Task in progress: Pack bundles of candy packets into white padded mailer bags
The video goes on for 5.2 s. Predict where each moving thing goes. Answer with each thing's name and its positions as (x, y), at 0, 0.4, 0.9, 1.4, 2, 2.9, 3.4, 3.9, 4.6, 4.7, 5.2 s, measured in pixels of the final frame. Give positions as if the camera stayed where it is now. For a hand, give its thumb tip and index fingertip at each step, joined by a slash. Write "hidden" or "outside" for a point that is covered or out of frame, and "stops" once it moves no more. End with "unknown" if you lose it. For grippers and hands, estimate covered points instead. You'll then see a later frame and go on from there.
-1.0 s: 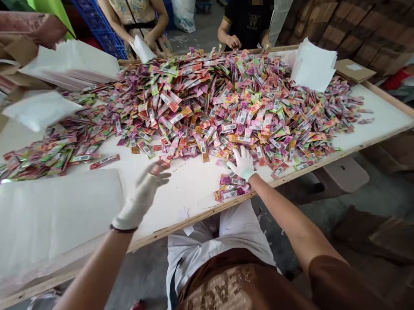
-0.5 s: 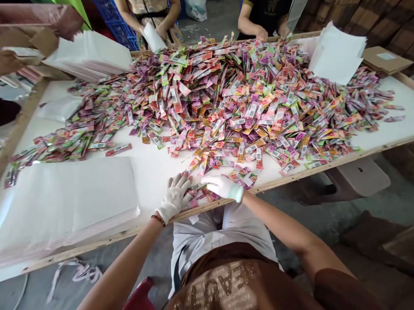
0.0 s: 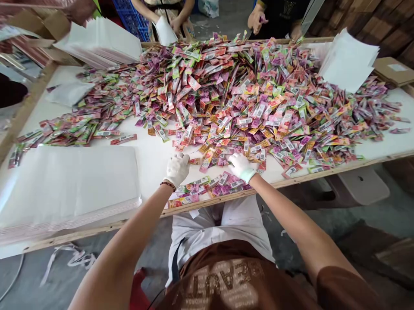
bundle of candy packets: hidden (201, 173) (184, 153) (188, 161) (192, 163) (188, 187) (191, 156) (210, 161) (170, 174) (164, 168) (170, 154)
left hand: (189, 163)/(188, 162) (203, 180)/(199, 175) (193, 162)/(188, 159) (194, 163)/(191, 163) (193, 167)/(193, 164) (188, 192)/(186, 188) (195, 162)/(193, 157) (207, 168)/(201, 164) (165, 177)/(167, 171) (161, 171)/(163, 162) (170, 155)/(168, 150)
right hand: (230, 165)/(228, 163) (225, 154)/(224, 147) (225, 159)/(222, 150) (233, 159)/(228, 152) (225, 172)/(221, 164) (213, 186)/(210, 181) (209, 163)/(209, 155) unknown

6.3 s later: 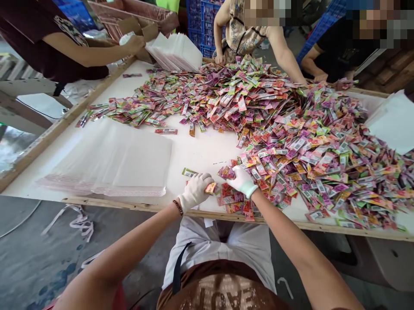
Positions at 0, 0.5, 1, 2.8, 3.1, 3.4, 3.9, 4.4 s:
white padded mailer bag: hidden hidden hidden (141, 166) (170, 169) (183, 176) (181, 175) (184, 173)
bundle of candy packets: (210, 187) (191, 159) (198, 160) hidden (226, 193) (217, 182) (210, 183) (209, 183)
left hand: (211, 188)/(213, 185) (200, 160)/(198, 157) (197, 170)/(194, 162) (150, 184)/(156, 176) (187, 184)/(186, 183) (207, 183)/(209, 186) (209, 181)/(210, 182) (211, 182)/(209, 183)
right hand: (227, 179)/(229, 175) (243, 166)/(245, 163) (232, 175)/(236, 168) unknown

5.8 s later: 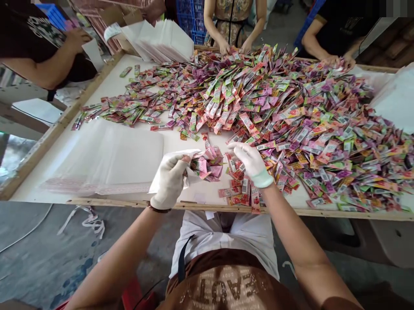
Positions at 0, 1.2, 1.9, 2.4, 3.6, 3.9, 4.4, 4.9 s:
white padded mailer bag: (172, 170) (216, 204) (212, 203) (212, 207) (166, 124) (128, 75) stops
white adhesive backing strip: hidden hidden hidden (300, 290) (291, 267) stops
left hand: (192, 158)/(191, 161) (198, 216)/(192, 223) (195, 231)/(194, 240) (183, 226)/(184, 228) (159, 137)/(166, 141) (223, 156)/(223, 146) (209, 172)/(207, 162) (213, 170)/(213, 170)

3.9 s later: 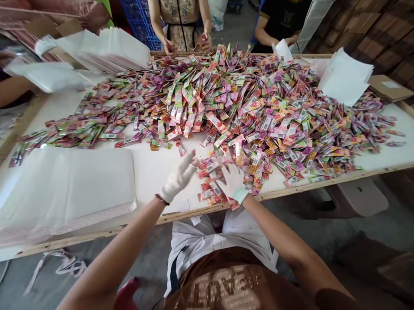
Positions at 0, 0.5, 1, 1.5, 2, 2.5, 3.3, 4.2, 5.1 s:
bundle of candy packets: hidden hidden (188, 175) (194, 173) (191, 166) (175, 190) (174, 188) (185, 191) (171, 171)
left hand: (195, 160)/(194, 150) (186, 179)/(183, 170) (190, 176)/(190, 176) (196, 179)/(193, 178) (191, 172)/(190, 168) (179, 198)/(172, 195) (166, 192)/(171, 188) (184, 195)/(184, 189) (169, 177)/(166, 175)
right hand: (218, 181)/(222, 167) (237, 172)/(237, 167) (220, 162)/(221, 161) (204, 163)/(200, 162) (212, 164)/(207, 162) (196, 158)/(195, 151) (213, 173)/(209, 172) (202, 181)/(201, 174) (217, 197)/(213, 193)

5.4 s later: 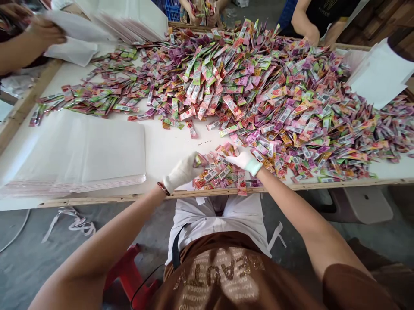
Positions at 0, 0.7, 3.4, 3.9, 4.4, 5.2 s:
white padded mailer bag: hidden hidden (119, 152) (168, 160) (161, 158) (164, 156)
bundle of candy packets: (200, 161) (204, 158) (231, 173) (197, 173) hidden hidden
left hand: (203, 168)/(202, 164) (202, 162)/(199, 157) (134, 171)/(139, 171) (189, 163)/(195, 162) (198, 159)/(200, 158) (200, 163)/(203, 168)
right hand: (225, 157)/(229, 155) (228, 171)/(227, 168) (220, 164)/(227, 165) (204, 177)/(199, 168) unknown

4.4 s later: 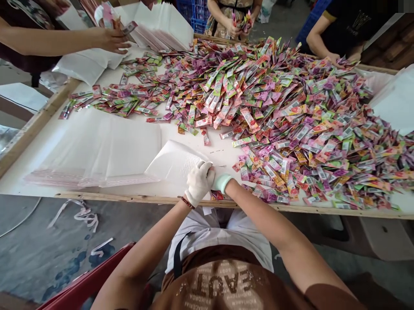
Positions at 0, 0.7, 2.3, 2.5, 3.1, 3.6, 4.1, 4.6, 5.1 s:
white padded mailer bag: (176, 164) (178, 162) (210, 162) (216, 191) (205, 187) (222, 196) (224, 188) (226, 188) (220, 193)
bundle of candy packets: hidden hidden (225, 166) (225, 219) hidden hidden hidden hidden hidden
left hand: (211, 168)/(213, 167) (213, 173)/(215, 178) (219, 144)/(215, 149) (216, 216)/(213, 215) (211, 231)/(207, 241) (216, 232)/(214, 241) unknown

